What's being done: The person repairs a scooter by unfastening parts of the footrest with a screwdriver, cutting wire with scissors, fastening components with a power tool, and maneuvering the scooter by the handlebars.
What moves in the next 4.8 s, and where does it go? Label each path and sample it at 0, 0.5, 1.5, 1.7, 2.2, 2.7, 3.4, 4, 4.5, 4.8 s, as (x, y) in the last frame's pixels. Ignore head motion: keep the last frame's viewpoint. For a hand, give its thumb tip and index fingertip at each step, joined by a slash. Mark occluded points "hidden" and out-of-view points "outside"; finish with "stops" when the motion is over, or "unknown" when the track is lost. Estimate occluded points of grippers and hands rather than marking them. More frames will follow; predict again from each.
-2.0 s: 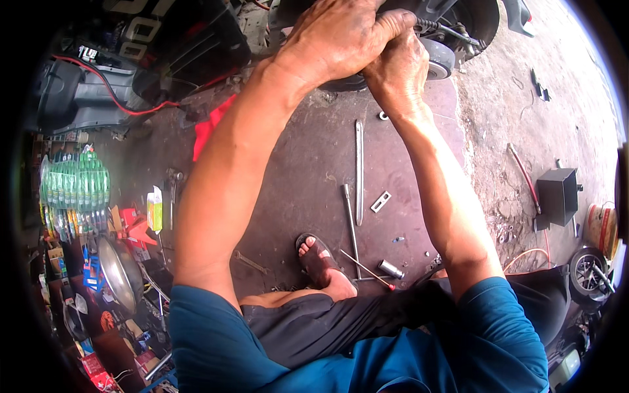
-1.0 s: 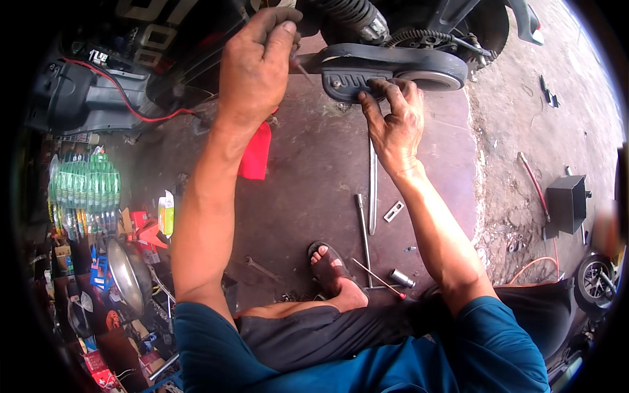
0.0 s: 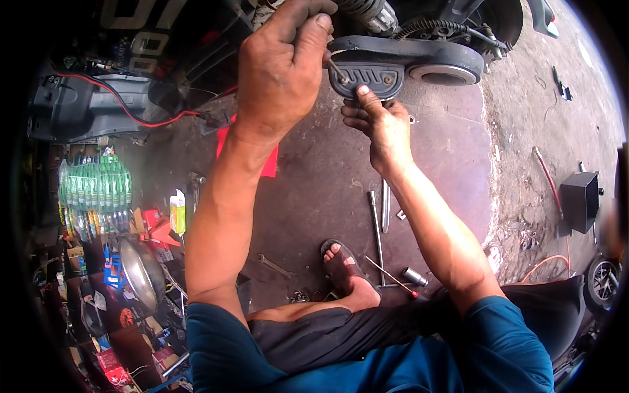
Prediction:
left hand: (324, 17)/(335, 12) (358, 32)/(371, 14) (347, 5)/outside outside outside/(355, 1) outside/(351, 31) (378, 0)/(380, 3) outside (380, 1)/(374, 3) outside/(375, 7)
right hand: (364, 85)/(360, 92) (372, 77)/(386, 67) (340, 49)/(329, 28) (335, 38)/(334, 14) (333, 42)/(341, 14) (375, 73)/(380, 59) (350, 50)/(356, 33) (336, 51)/(343, 28) (352, 53)/(359, 48) (349, 49)/(347, 37)

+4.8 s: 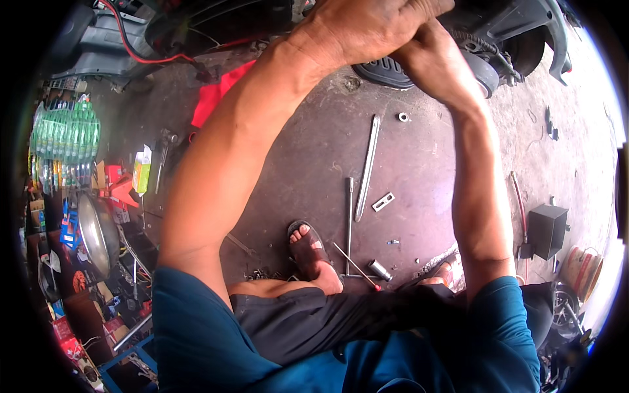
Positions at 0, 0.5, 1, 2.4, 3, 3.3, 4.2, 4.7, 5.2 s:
red and black handled screwdriver: hidden hidden hidden hidden (377, 32) (383, 34) (401, 35) (424, 49) (423, 45)
left hand: outside/(437, 3) outside/(429, 11) outside outside/(430, 10) outside/(391, 7) outside outside/(394, 8) outside/(420, 21) outside/(446, 18)
right hand: (388, 31)/(386, 20) (389, 28)/(389, 23) (376, 15)/(392, 2) (447, 79)/(447, 82) (405, 70)/(401, 75) (409, 72)/(403, 74) (412, 78)/(399, 77) (412, 78)/(400, 78) (432, 75)/(437, 65)

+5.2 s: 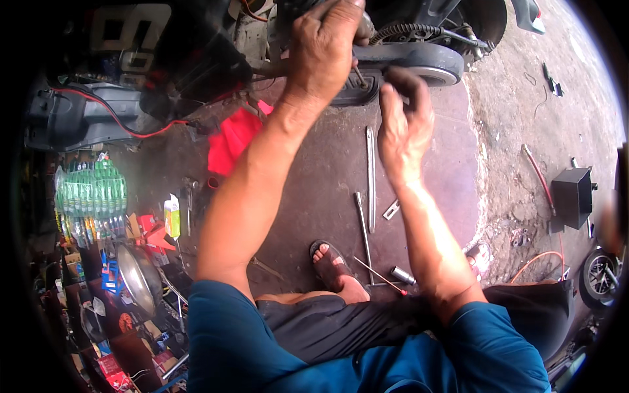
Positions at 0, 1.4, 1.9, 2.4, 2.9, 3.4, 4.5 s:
left hand: outside/(367, 23) (400, 8)/(396, 12) (377, 4)/(376, 11) (397, 1)/(386, 12) outside/(381, 28) outside/(385, 36) (397, 13)/(399, 14)
right hand: (382, 83)/(388, 69) (371, 36)/(367, 25) (356, 41)/(352, 31) (368, 40)/(372, 22) (380, 96)/(371, 101) (368, 90)/(362, 97) (375, 79)/(388, 60)

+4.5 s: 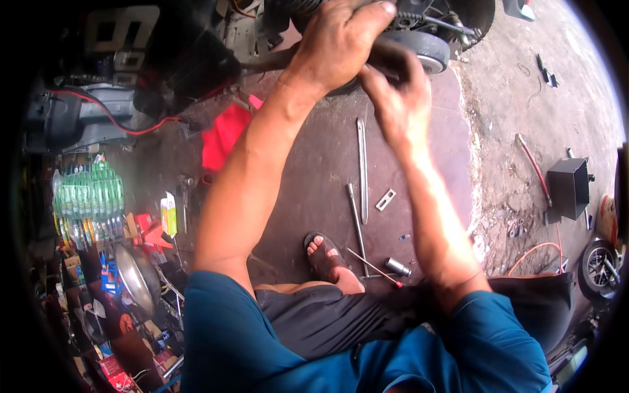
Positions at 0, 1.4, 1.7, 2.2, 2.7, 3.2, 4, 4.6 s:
left hand: (383, 4)/(386, 5) (402, 15)/(379, 10) (383, 21)/(370, 20) (411, 19)/(397, 14) outside/(313, 3) outside/(312, 12) (328, 5)/(318, 15) (345, 5)/(339, 9)
right hand: (363, 68)/(376, 50) (367, 37)/(360, 32) (365, 25)/(359, 28) (360, 30)/(366, 22) (349, 70)/(355, 53) (337, 81)/(343, 61) (321, 55)/(311, 43) (300, 39)/(310, 22)

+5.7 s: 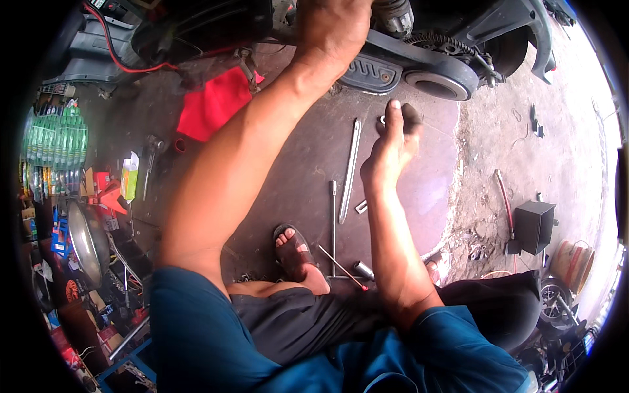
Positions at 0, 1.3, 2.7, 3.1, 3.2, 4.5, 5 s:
left hand: outside/(377, 6) (358, 87)/(338, 98) unknown
right hand: (393, 100)/(398, 101) (483, 89)/(458, 81) unknown

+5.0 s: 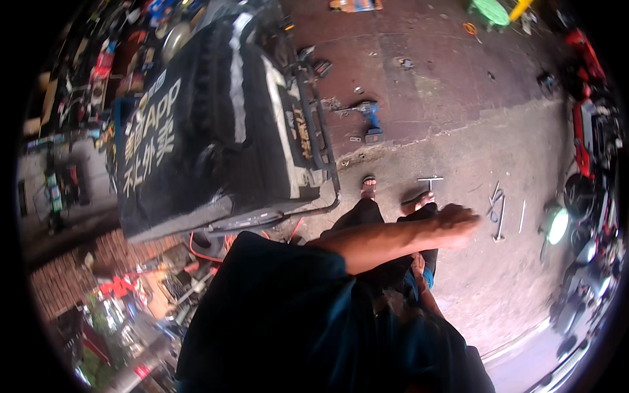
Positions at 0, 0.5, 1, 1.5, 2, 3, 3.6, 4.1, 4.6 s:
red and black handled screwdriver: hidden hidden hidden hidden hidden (529, 163) (526, 205) (480, 251) (408, 296)
left hand: (463, 233)/(467, 226) (583, 65)/(581, 64) (443, 114)/(439, 112) (453, 123)/(447, 129) (489, 115)/(485, 121) (525, 158)/(523, 164) (524, 204)/(521, 205) (478, 252)/(477, 251) (406, 294)/(416, 293)
right hand: (403, 259)/(404, 252) (476, 227)/(473, 222) (487, 174)/(485, 173) (492, 121)/(490, 121) (494, 78)/(488, 78) (434, 31)/(430, 31) (431, 140)/(423, 137) (379, 188)/(377, 182) (339, 219)/(340, 214)

